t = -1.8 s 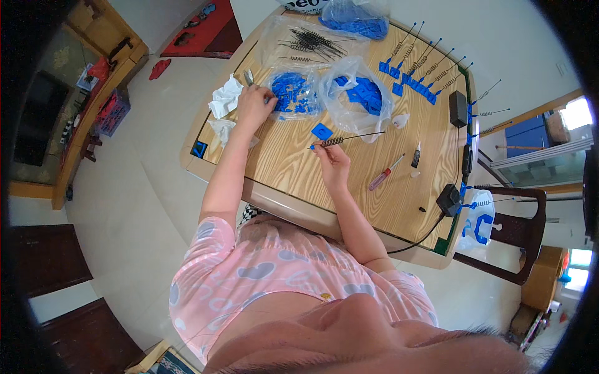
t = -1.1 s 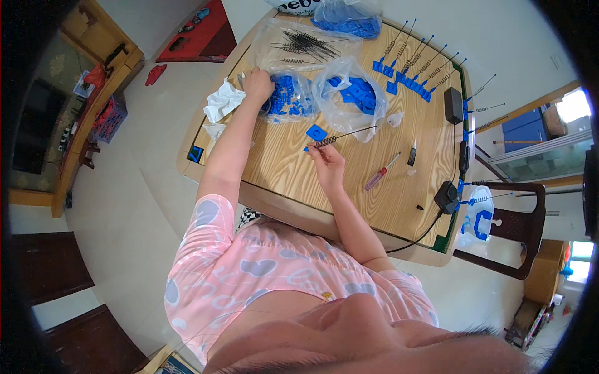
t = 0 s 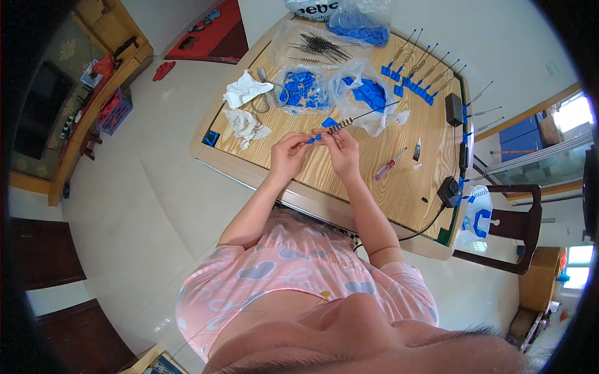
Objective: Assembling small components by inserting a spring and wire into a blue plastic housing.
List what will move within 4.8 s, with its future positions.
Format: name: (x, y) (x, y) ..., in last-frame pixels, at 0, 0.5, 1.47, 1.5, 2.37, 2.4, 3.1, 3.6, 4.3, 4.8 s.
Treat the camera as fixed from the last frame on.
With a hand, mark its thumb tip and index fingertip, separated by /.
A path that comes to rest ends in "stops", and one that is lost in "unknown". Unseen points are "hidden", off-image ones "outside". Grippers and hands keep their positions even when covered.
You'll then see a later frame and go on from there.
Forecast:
black coiled wire antenna: (342, 124) (327, 92) (326, 69) (327, 69) (337, 71) (337, 72) (321, 111) (350, 113) (360, 115) (360, 115)
square blue plastic housing: (329, 123) (329, 123) (329, 123) (329, 123) (329, 123) (329, 123) (329, 123) (329, 123) (332, 126) (314, 132)
small blue plastic stem: (310, 141) (313, 121) (318, 110) (318, 110) (318, 108) (318, 108) (291, 133) stops
tiny blue conical cap: (318, 137) (316, 117) (319, 104) (319, 104) (321, 103) (321, 104) (306, 135) stops
left hand: (310, 145)/(310, 139) (311, 127)/(312, 122) (318, 114)/(320, 109) (318, 114)/(320, 109) (318, 113)/(317, 109) (318, 114)/(317, 110) (298, 135)/(294, 129) (305, 141)/(302, 138) (303, 141)/(301, 132) (307, 142)/(306, 127)
right hand: (325, 134)/(321, 131) (319, 109)/(317, 110) (320, 98)/(322, 97) (320, 98)/(322, 98) (325, 99)/(323, 97) (325, 99)/(324, 97) (310, 129)/(313, 128) (340, 133)/(341, 134) (331, 133)/(340, 121) (315, 139)/(324, 120)

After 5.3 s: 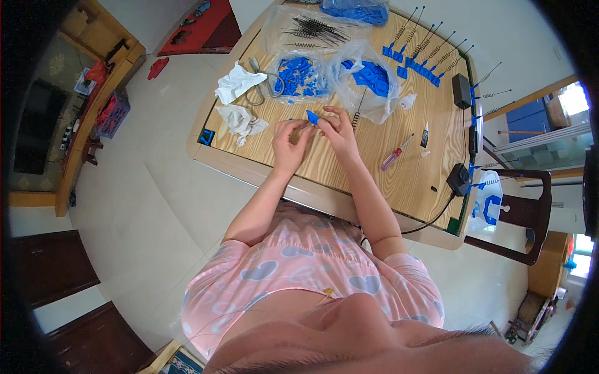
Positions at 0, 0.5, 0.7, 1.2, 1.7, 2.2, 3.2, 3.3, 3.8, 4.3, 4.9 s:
square blue plastic housing: (313, 118) (314, 121) (314, 129) (317, 131) (320, 132) (323, 139) stops
left hand: (309, 131)/(304, 122) (308, 130)/(304, 117) (304, 136)/(308, 122) (306, 134)/(307, 118) (322, 137)/(315, 119) (298, 127)/(292, 117) (282, 124)/(280, 119) (282, 124)/(280, 120) (285, 126)/(281, 120) stops
right hand: (320, 121)/(326, 108) (316, 133)/(324, 105) (326, 123)/(323, 105) (323, 124)/(324, 108) (337, 116)/(343, 100) (342, 113)/(343, 106) (320, 98)/(319, 94) (313, 85)/(312, 82) (318, 59)/(319, 61) (314, 52)/(313, 52) (319, 81)/(321, 80)

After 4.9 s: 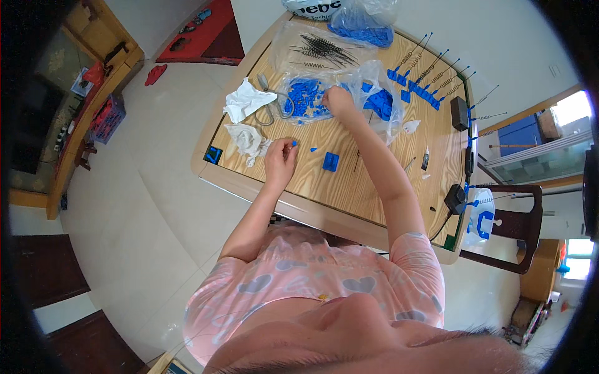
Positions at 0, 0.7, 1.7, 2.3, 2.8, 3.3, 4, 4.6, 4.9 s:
square blue plastic housing: (330, 162) (330, 162) (330, 162) (330, 162) (330, 162) (332, 164) (321, 159) (326, 185) (328, 183)
small blue plastic stem: (295, 143) (291, 142) (326, 153) hidden hidden hidden (311, 154) (314, 177) (316, 177)
small metal screw: hidden hidden hidden hidden hidden hidden (335, 155) (344, 185) (338, 183)
left hand: (295, 147)/(291, 144) (293, 146)/(289, 143) (326, 158)/(323, 154) (327, 162)/(325, 157) (329, 163)/(326, 159) (335, 172)/(334, 151) (322, 171)/(314, 144) (323, 204)/(312, 155) (328, 202)/(316, 155)
right hand: (325, 102)/(327, 101) (319, 111)/(322, 111) (344, 154)/(343, 149) (356, 147)/(352, 135) (371, 140)/(369, 136) (344, 121)/(349, 120) (339, 157)/(342, 152) (347, 189)/(355, 185) (340, 191)/(347, 184)

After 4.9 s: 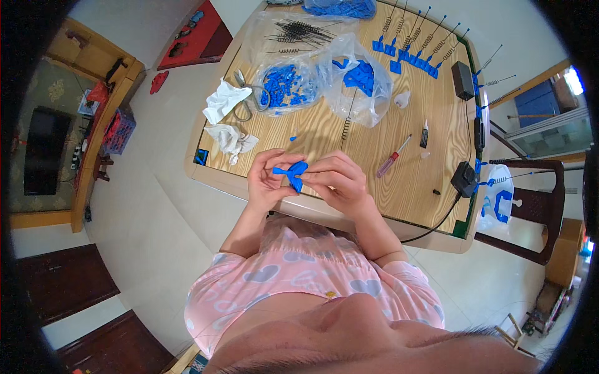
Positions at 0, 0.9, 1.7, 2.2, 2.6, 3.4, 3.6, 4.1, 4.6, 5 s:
square blue plastic housing: (297, 176) (310, 165) (308, 164) (309, 164) (308, 164) (308, 163) (309, 163) (307, 160) stops
small blue plastic stem: (280, 171) hidden (312, 154) (318, 158) (317, 157) (315, 159) (316, 160) (309, 155) stops
small metal screw: (299, 176) (319, 166) (315, 168) hidden hidden hidden hidden hidden hidden hidden
left hand: (298, 195)/(280, 148) (310, 176)/(306, 152) (308, 172)/(305, 147) (299, 161)/(298, 143) (298, 132)/(295, 127) (300, 158)/(301, 153) (300, 161)/(303, 155) (304, 167)/(304, 154) stops
right hand: (305, 185)/(308, 177) (322, 169)/(324, 167) (320, 170)/(322, 165) (317, 169)/(316, 154) (318, 171)/(319, 152) (315, 169)/(315, 153) stops

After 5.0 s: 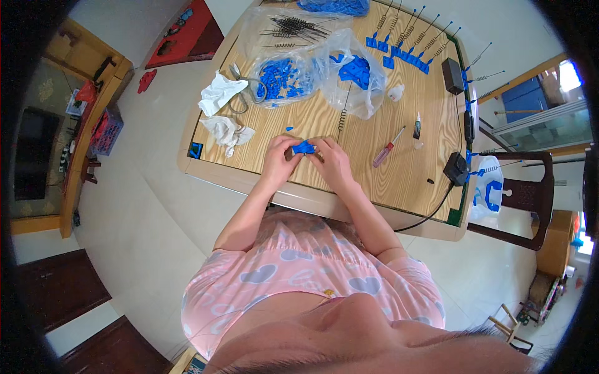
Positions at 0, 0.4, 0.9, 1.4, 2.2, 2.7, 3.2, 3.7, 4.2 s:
square blue plastic housing: (303, 149) (288, 126) (285, 122) (284, 123) (279, 123) stops
small blue plastic stem: (305, 143) (296, 118) (292, 113) (291, 114) (287, 114) stops
red-handled screwdriver: (387, 149) (394, 150) (322, 156) (320, 154) stops
left hand: (299, 155)/(299, 142) (286, 135)/(281, 123) (284, 131)/(278, 120) (281, 132)/(276, 121) (278, 133)/(272, 122) stops
right hand: (311, 156)/(312, 144) (390, 152)/(402, 141) (325, 164)/(327, 151) (323, 165)/(323, 150) (325, 160)/(329, 154) (322, 163)/(329, 154) (322, 161)/(330, 148) (324, 162)/(329, 154) (325, 164)/(330, 154)

